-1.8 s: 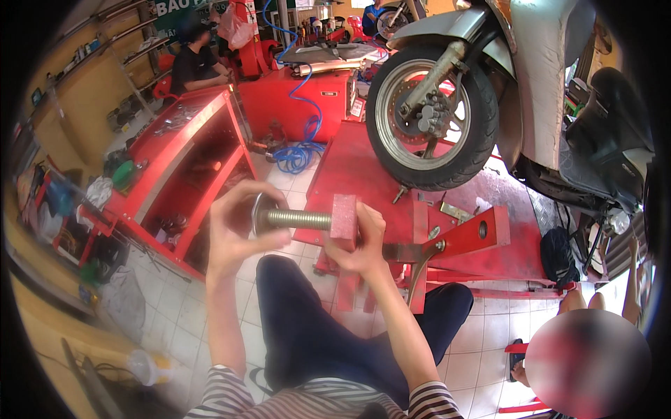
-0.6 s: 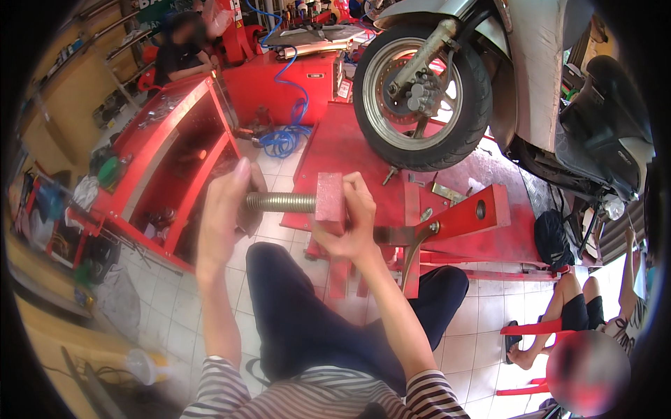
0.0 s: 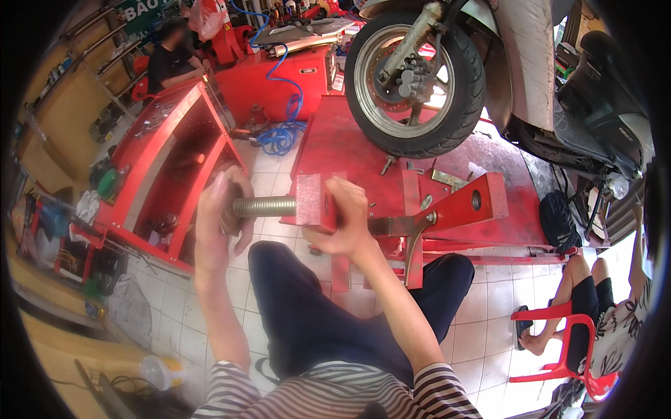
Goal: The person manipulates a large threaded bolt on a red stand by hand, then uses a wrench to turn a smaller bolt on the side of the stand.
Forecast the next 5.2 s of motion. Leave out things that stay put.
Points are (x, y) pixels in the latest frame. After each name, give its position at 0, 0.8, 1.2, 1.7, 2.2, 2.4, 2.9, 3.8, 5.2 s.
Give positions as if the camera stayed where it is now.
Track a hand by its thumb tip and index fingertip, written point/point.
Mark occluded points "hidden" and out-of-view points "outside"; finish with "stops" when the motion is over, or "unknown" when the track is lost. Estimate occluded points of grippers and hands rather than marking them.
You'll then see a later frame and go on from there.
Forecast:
large threaded bolt with flange head: (259, 207) (255, 210) (260, 206) (269, 205) (267, 208) (259, 203) (266, 202) (287, 214) (321, 223)
red two-armed metal stand: (390, 225) (389, 226) (393, 226) (394, 227) (394, 227) (393, 226) (399, 226) (398, 227) (402, 218)
left hand: (218, 186)/(249, 189) (257, 223)/(241, 181) (263, 237)/(246, 176) (241, 207)/(254, 186) (246, 206)/(249, 193) (256, 222)/(243, 174) (275, 237)/(248, 174) (268, 207)/(273, 228) (321, 236)/(346, 240)
right hand: (303, 223)/(315, 195) (303, 223)/(314, 196) (311, 222)/(319, 188) (314, 212)/(323, 198) (309, 223)/(320, 196) (310, 217)/(318, 196) (321, 210)/(327, 192) (325, 205)/(331, 189) (318, 163)/(330, 159)

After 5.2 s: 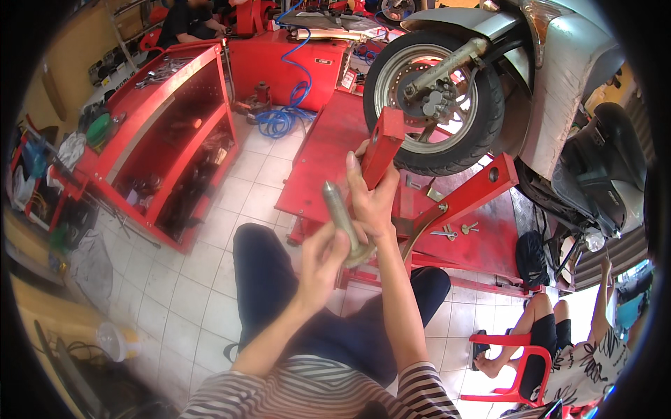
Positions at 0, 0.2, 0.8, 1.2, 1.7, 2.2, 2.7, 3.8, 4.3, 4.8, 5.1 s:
large threaded bolt with flange head: (343, 220) (342, 197) (369, 195) (396, 229) (437, 244) (459, 336) (487, 295) (446, 237) stops
red two-armed metal stand: (404, 227) (406, 222) (393, 217) (393, 217) (393, 217) (393, 217) (393, 217) (375, 215) (408, 200) (380, 195) (379, 196)
left hand: (346, 234)/(361, 241) (342, 204)/(357, 219) (377, 205)/(371, 195) (359, 253)/(349, 206) (408, 251)/(406, 187) (425, 341)/(456, 276) (452, 307)/(470, 251) (425, 244)/(420, 202) (378, 196)/(344, 174) (366, 153)/(362, 147) (358, 156)/(354, 147)
right hand: (346, 158)/(357, 158) (348, 139)/(360, 139) (377, 189)/(383, 172) (426, 215)/(408, 203) (470, 260)/(460, 231) (480, 359)/(486, 317) (514, 293)/(507, 279) (459, 229)/(466, 221) (412, 232)/(428, 211) (422, 205)/(429, 191) (435, 229)/(435, 215)

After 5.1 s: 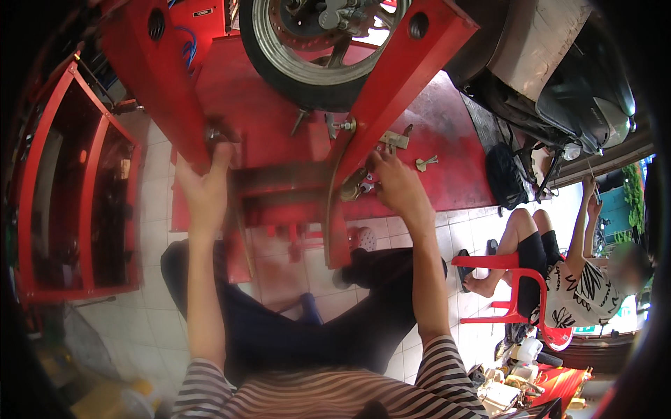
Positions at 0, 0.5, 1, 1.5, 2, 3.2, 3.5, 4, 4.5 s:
red two-armed metal stand: (281, 181) (282, 183) (275, 189) (279, 190) (273, 193) stops
silver combination wrench: (368, 185) (367, 187) (367, 192) (439, 199) (314, 228) (252, 220) (248, 224) (256, 223) (243, 234)
small hex bolt with nut: (213, 134) (213, 134) (213, 134) (213, 134) (213, 134) (191, 174) (183, 182) (175, 186) (174, 189)
left hand: (224, 137)/(218, 123) (211, 141)/(209, 120) (225, 180)/(209, 146) (226, 187)/(209, 148) (217, 199)/(220, 142) (198, 196)/(212, 148) (188, 206)/(209, 155) (194, 205)/(193, 155) (201, 207)/(198, 159)
right hand: (383, 182)/(377, 163) (376, 189)/(373, 169) (375, 188)/(370, 177) (474, 206)/(476, 207) (325, 253)/(358, 254) (269, 256)/(288, 274) (258, 281)/(265, 280) (259, 293)/(270, 295) (244, 297)/(263, 308)

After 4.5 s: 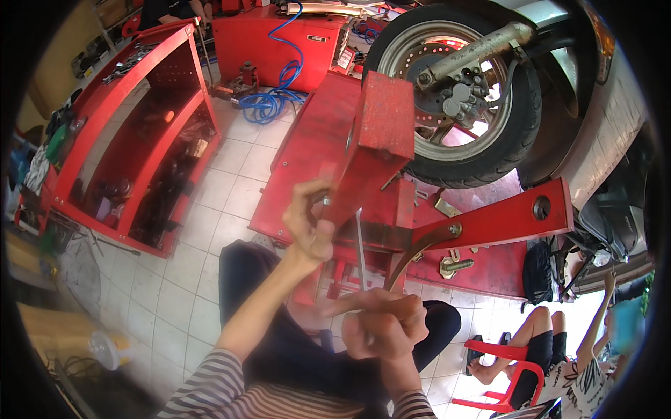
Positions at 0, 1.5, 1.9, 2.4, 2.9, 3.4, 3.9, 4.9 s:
silver combination wrench: (362, 257) (410, 224) (359, 245) (363, 239) (406, 234) (397, 248) (400, 207) (397, 243)
left hand: (329, 223)/(322, 180) (336, 217)/(331, 181) (334, 221)/(328, 180) (332, 207)/(326, 172) (319, 198)/(328, 175) stops
right hand: (337, 307)/(355, 319) (398, 219)/(420, 211) (338, 284)/(337, 273) (346, 278)/(340, 266) (426, 260)/(418, 251) (413, 271)/(408, 268) (404, 203)/(410, 198) (429, 272)/(404, 263)

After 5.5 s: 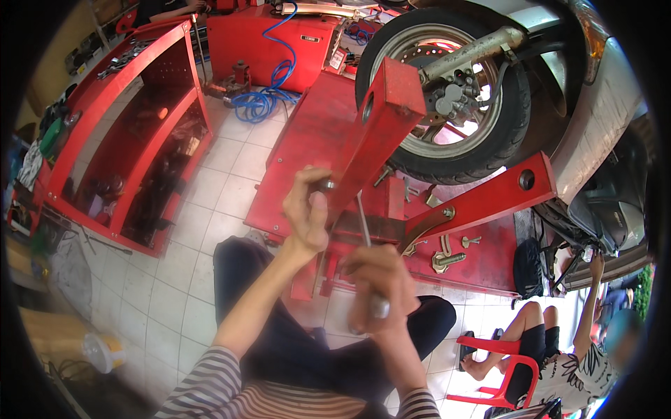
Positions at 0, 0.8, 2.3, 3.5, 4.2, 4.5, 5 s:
silver combination wrench: (368, 241) (368, 245) (393, 331) (469, 251) (444, 234) (446, 239) (438, 242)
small hex bolt with nut: (328, 184) (327, 190) (346, 173) (346, 176) (344, 173) (341, 188) (347, 189)
left hand: (320, 192)/(325, 172) (319, 197)/(324, 175) (309, 176)/(321, 165) (336, 193)/(325, 163) (332, 187)/(332, 169) (327, 207)/(328, 178) (335, 210)/(326, 174)
right hand: (343, 274)/(348, 269) (338, 259)/(335, 256) (448, 294)/(422, 308) (497, 224)/(482, 235) (458, 225)/(461, 227) (460, 234)/(465, 238) (495, 228)/(497, 234)

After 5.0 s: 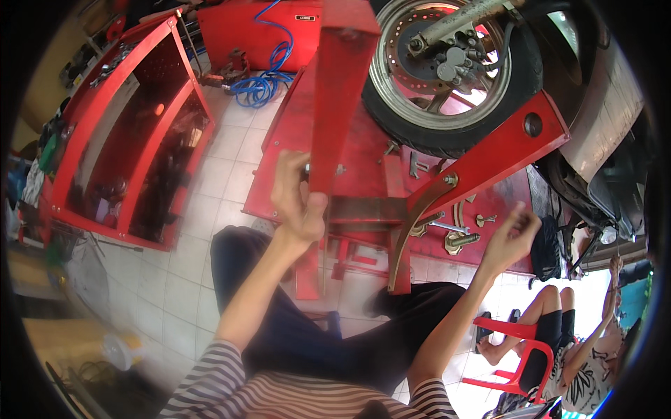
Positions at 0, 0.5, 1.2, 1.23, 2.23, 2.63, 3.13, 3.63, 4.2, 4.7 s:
red two-armed metal stand: (364, 212) (341, 209) (348, 205) (349, 205) (344, 208) (343, 206) (350, 205) stops
small hex bolt with nut: (338, 169) (314, 164) stops
right hand: (512, 207)/(513, 214) (348, 155)/(348, 153) (355, 169)/(361, 154) (350, 168)/(356, 154) (344, 163)/(350, 164) (342, 159)/(346, 159) (346, 174)/(355, 157) (349, 170)/(364, 149) (342, 166)/(349, 161) (343, 172)/(353, 159)

